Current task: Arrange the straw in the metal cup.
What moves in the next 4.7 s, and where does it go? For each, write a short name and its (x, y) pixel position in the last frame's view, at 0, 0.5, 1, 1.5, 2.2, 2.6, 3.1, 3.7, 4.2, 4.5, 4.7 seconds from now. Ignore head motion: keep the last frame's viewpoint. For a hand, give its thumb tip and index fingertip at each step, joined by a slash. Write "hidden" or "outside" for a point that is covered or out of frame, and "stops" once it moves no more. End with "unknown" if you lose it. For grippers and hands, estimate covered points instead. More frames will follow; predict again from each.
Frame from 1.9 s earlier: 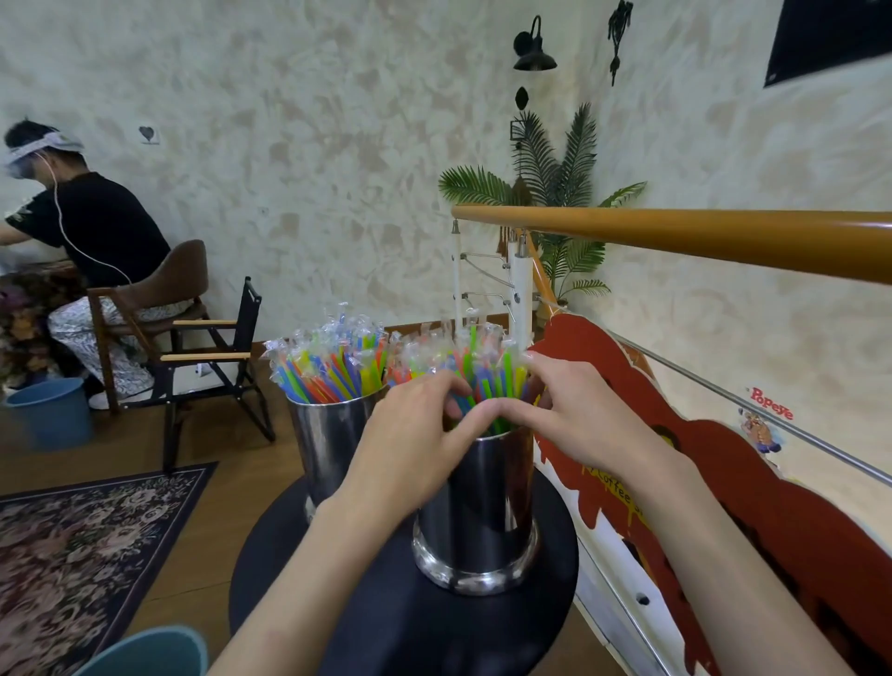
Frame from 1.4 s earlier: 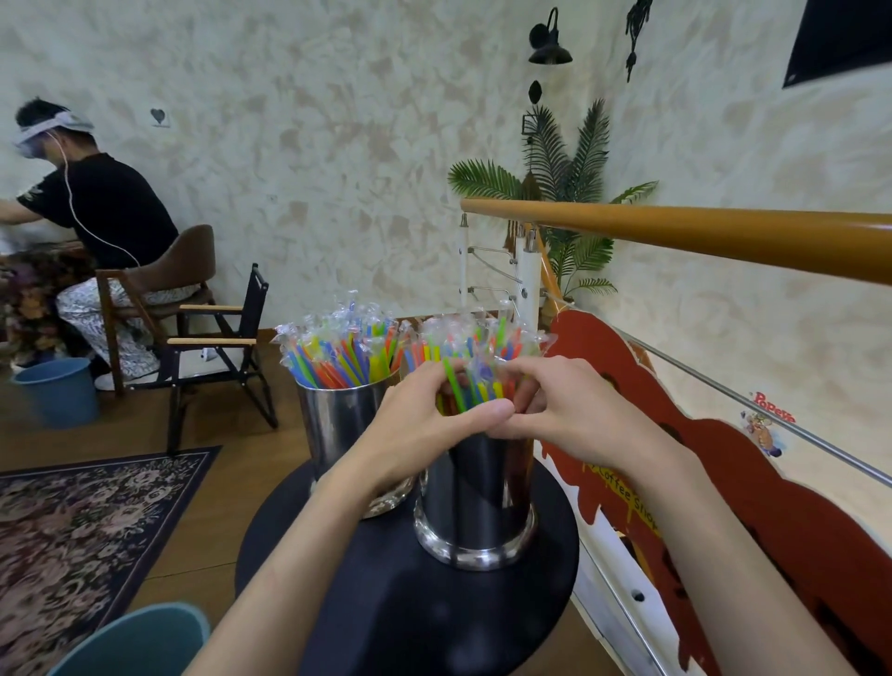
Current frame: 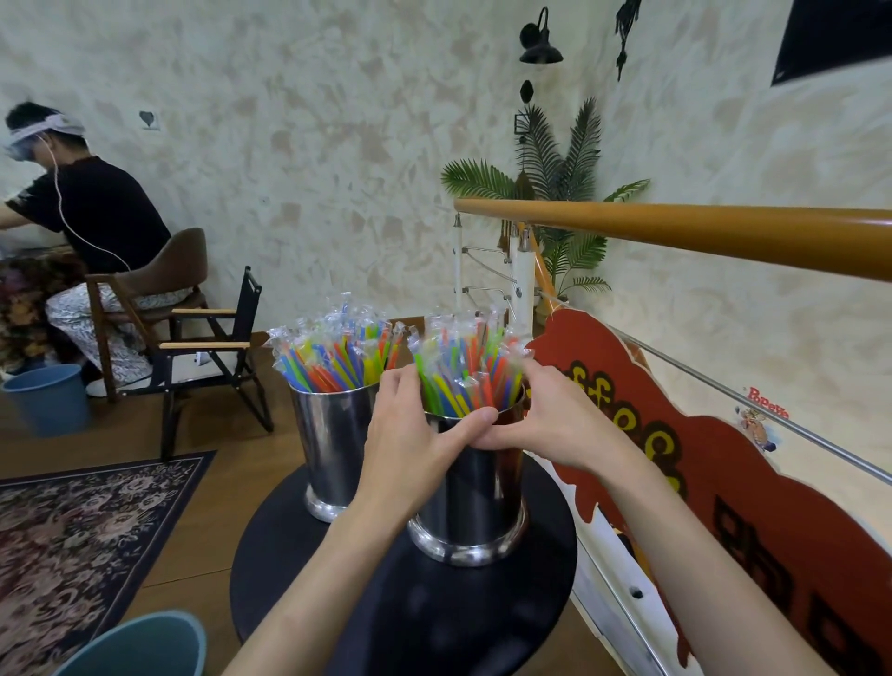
bunch of colorful wrapped straws: (468, 371) (469, 370) (473, 374) (472, 371) (475, 372) (477, 370) (480, 368) (485, 363) (483, 359) stops
left hand: (493, 411)/(447, 378) (470, 413)/(452, 373) (476, 380)/(444, 401) (475, 366)/(457, 373) (464, 371)/(420, 400) (476, 369)/(482, 390) (483, 384)/(453, 361) (512, 365)/(478, 323) (507, 345)/(491, 326) (491, 300)/(486, 304) (488, 301)/(451, 284)
right hand: (465, 433)/(489, 361) (484, 435)/(504, 342) (494, 395)/(500, 363) (504, 359)/(514, 362) (515, 361)/(508, 370) (497, 374)/(512, 378) (490, 388)/(518, 381) (496, 409)/(498, 335) (464, 399)/(477, 318) (458, 363)/(485, 307) (452, 359)/(497, 281)

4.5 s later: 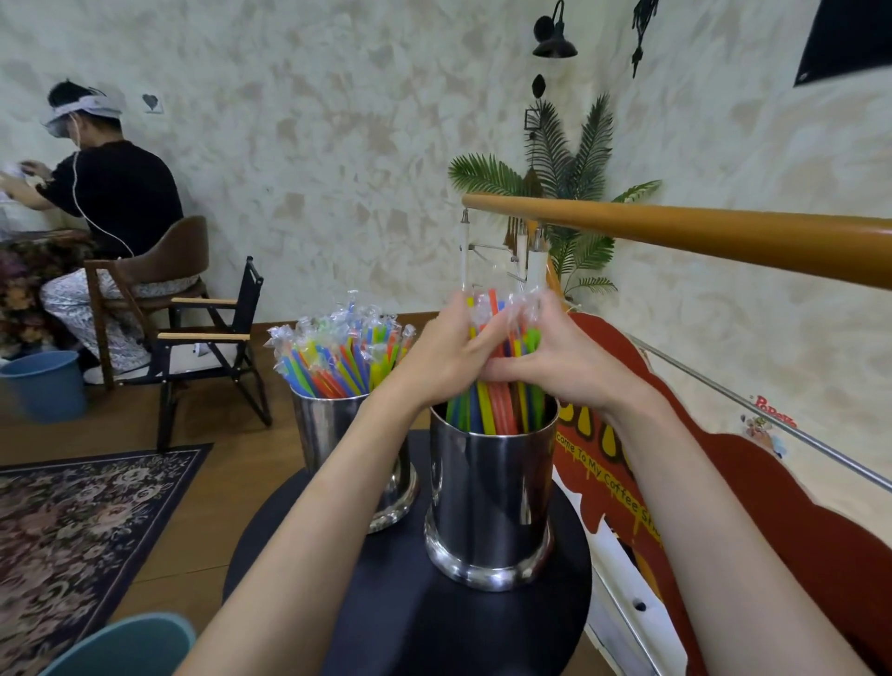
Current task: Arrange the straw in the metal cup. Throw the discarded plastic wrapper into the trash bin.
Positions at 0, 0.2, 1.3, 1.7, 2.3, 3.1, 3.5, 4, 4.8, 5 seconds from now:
crumpled clear plastic wrapper: hidden hidden hidden hidden (330, 629) (330, 629) (330, 629) (342, 595) (310, 660) (260, 633)
left hand: (511, 307)/(504, 310) (508, 307)/(466, 287) (489, 416)/(424, 352) (487, 404)/(452, 399) (354, 465)/(360, 470) (120, 663)/(140, 615) (269, 663)/(274, 628) (321, 644)/(322, 585) outside/(302, 645) (247, 630)/(253, 580)
right hand: (473, 374)/(502, 312) (467, 369)/(515, 285) (508, 433)/(553, 347) (508, 415)/(536, 368) (517, 469)/(542, 466) outside/(168, 644) (305, 655)/(327, 610) (330, 622)/(351, 581) (296, 673)/(330, 611) (245, 630)/(254, 622)

